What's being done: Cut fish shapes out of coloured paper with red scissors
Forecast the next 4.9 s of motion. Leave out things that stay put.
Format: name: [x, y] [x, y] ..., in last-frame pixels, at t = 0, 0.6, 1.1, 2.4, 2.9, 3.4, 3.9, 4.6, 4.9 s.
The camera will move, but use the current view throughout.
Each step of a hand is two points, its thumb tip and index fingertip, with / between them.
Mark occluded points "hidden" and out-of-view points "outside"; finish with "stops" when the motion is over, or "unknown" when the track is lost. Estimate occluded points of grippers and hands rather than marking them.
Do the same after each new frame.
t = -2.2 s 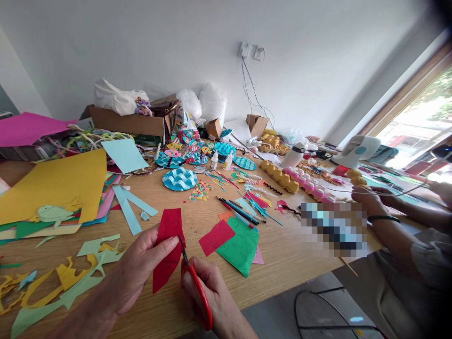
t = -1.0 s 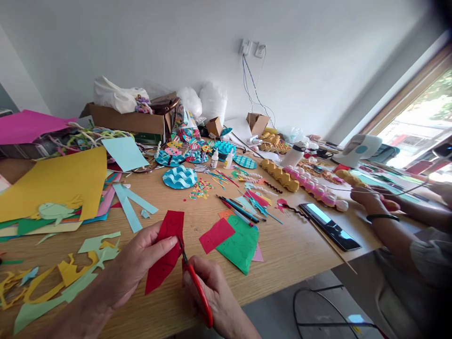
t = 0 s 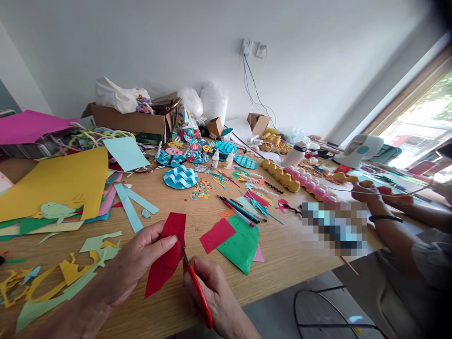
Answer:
red-handled scissors: [195, 280] [194, 279] [193, 280] [204, 290] [207, 297] [211, 308] [210, 315] stops
red paper with fish outline: [167, 253] [167, 253] [166, 253] [185, 262] [190, 264] [195, 265] [195, 265] [192, 269] [193, 269]
left hand: [184, 235]/[182, 239] [185, 235]/[182, 236] [185, 235]/[185, 231] [190, 233]/[190, 230] [193, 238]/[189, 233] [192, 238]/[191, 238] [192, 239]/[190, 241] stops
right hand: [178, 271]/[194, 291] [177, 272]/[190, 291] [178, 272]/[193, 291] [189, 267]/[176, 291] [189, 265]/[165, 287] [192, 278]/[174, 282] [194, 282]/[177, 280] [187, 272]/[168, 280] [191, 278]/[169, 278]

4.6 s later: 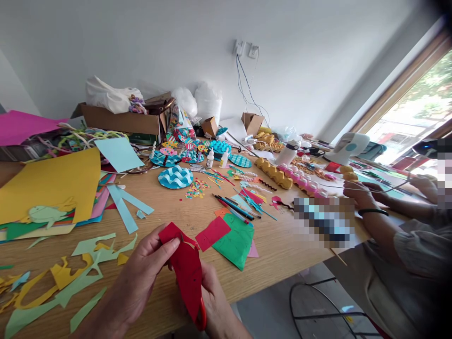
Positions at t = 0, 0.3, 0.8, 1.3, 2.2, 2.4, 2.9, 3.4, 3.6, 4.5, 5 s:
red-handled scissors: [203, 309] [204, 309] [204, 308] [202, 301] [201, 295] [199, 289] [193, 286] [194, 285] [194, 285] [192, 287] [190, 287]
red paper with fish outline: [186, 266] [187, 266] [187, 268] [183, 273] [181, 276] [178, 278] [167, 283] [165, 284] [162, 285] [141, 289] [134, 289]
left hand: [187, 237]/[184, 240] [185, 237]/[184, 242] [185, 236]/[184, 242] [186, 240]/[182, 244] [187, 242]/[182, 247] [186, 243]/[180, 250] [182, 248]/[180, 253] [182, 249]/[176, 257] [182, 250]/[177, 257] [169, 258]/[157, 257] [161, 259]/[160, 257]
right hand: [181, 269]/[163, 278] [185, 275]/[164, 276] [180, 278]/[165, 280] [179, 270]/[169, 291] [185, 270]/[184, 289] [184, 270]/[186, 289] [179, 272]/[192, 292] [176, 275]/[191, 292] [177, 275]/[193, 294] [177, 280]/[198, 294] [170, 284]/[192, 296]

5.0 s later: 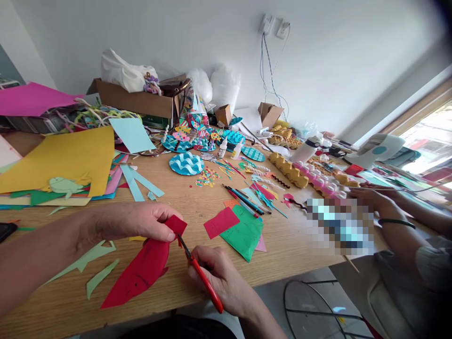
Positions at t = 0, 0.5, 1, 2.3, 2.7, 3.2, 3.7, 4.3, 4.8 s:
red-handled scissors: [199, 271] [198, 271] [201, 261] [190, 258] [196, 258] [196, 260] [195, 261] stops
red paper with fish outline: [147, 266] [144, 265] [154, 243] [148, 216] [155, 217] [154, 219] [153, 218] [155, 217] [157, 212]
left hand: [173, 241]/[173, 240] [168, 243]/[166, 239] [173, 232]/[177, 233] [177, 212]/[172, 233] [184, 215]/[180, 230] [185, 217]/[182, 234] [183, 214]/[179, 235] [182, 215]/[173, 238] [179, 215]/[173, 236]
right hand: [181, 266]/[201, 280] [180, 264]/[200, 276] [185, 251]/[200, 270] [183, 248]/[177, 268] [188, 247]/[185, 266] [188, 245]/[182, 265] [181, 249]/[187, 270] [182, 253]/[192, 272] [182, 256]/[191, 274]

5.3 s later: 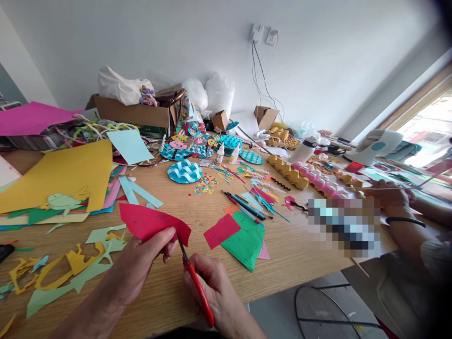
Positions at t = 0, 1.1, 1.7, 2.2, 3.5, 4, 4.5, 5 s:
red-handled scissors: [194, 278] [200, 272] [199, 269] [205, 275] [204, 276] [203, 277] stops
red paper with fish outline: [153, 223] hidden [159, 252] [179, 261] [176, 267] [171, 268] [164, 276] [163, 276]
right hand: [179, 270]/[192, 290] [183, 272]/[202, 286] [190, 268]/[191, 283] [195, 265]/[191, 283] [188, 264]/[193, 283] [190, 266]/[196, 287] [186, 270]/[196, 290] [187, 272]/[199, 292]

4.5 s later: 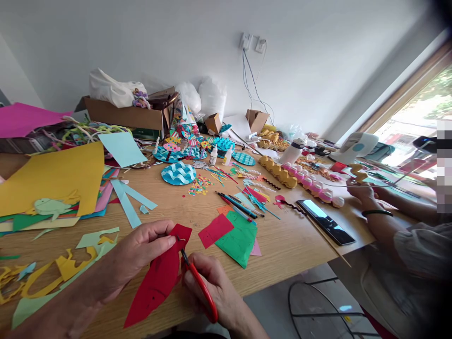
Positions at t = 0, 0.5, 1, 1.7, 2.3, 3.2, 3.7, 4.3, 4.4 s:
red-handled scissors: [197, 276] [198, 277] [197, 280] [194, 284] [194, 284] [185, 272] [188, 273] [191, 274] [192, 274]
red paper with fish outline: [160, 274] [158, 275] [149, 278] [138, 283] [134, 273] [144, 230] [147, 232] [151, 231] [151, 231]
left hand: [184, 238]/[180, 246] [184, 240]/[182, 246] [183, 245]/[174, 254] [177, 255]/[166, 263] [168, 255]/[159, 261] [177, 224]/[170, 233] [178, 227]/[172, 232] [180, 228]/[177, 235] [181, 228]/[178, 236]
right hand: [181, 268]/[191, 288] [182, 270]/[194, 289] [178, 276]/[194, 293] [178, 280]/[195, 296] [176, 281]/[194, 295] [178, 256]/[174, 280] [181, 262]/[177, 282] [184, 262]/[181, 282] [183, 262]/[181, 283]

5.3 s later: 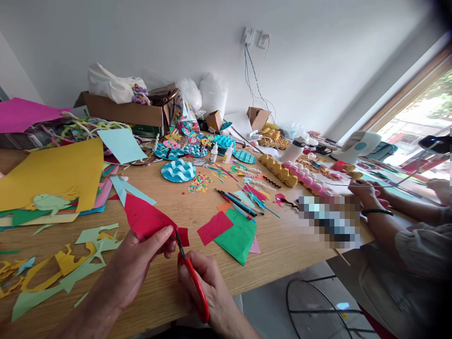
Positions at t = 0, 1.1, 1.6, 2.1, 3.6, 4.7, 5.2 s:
red paper with fish outline: [150, 219] [153, 221] [155, 219] [160, 216] [165, 220] stops
left hand: [179, 226]/[172, 232] [181, 229]/[175, 237] [177, 230]/[174, 240] [174, 228]/[171, 245] [172, 235]/[164, 250] [172, 232]/[165, 245] [177, 228]/[166, 239]
right hand: [178, 260]/[185, 285] [180, 260]/[183, 284] [177, 267]/[186, 288] [176, 268]/[189, 287] [172, 269]/[187, 288] [174, 271]/[189, 288] [177, 265]/[186, 288]

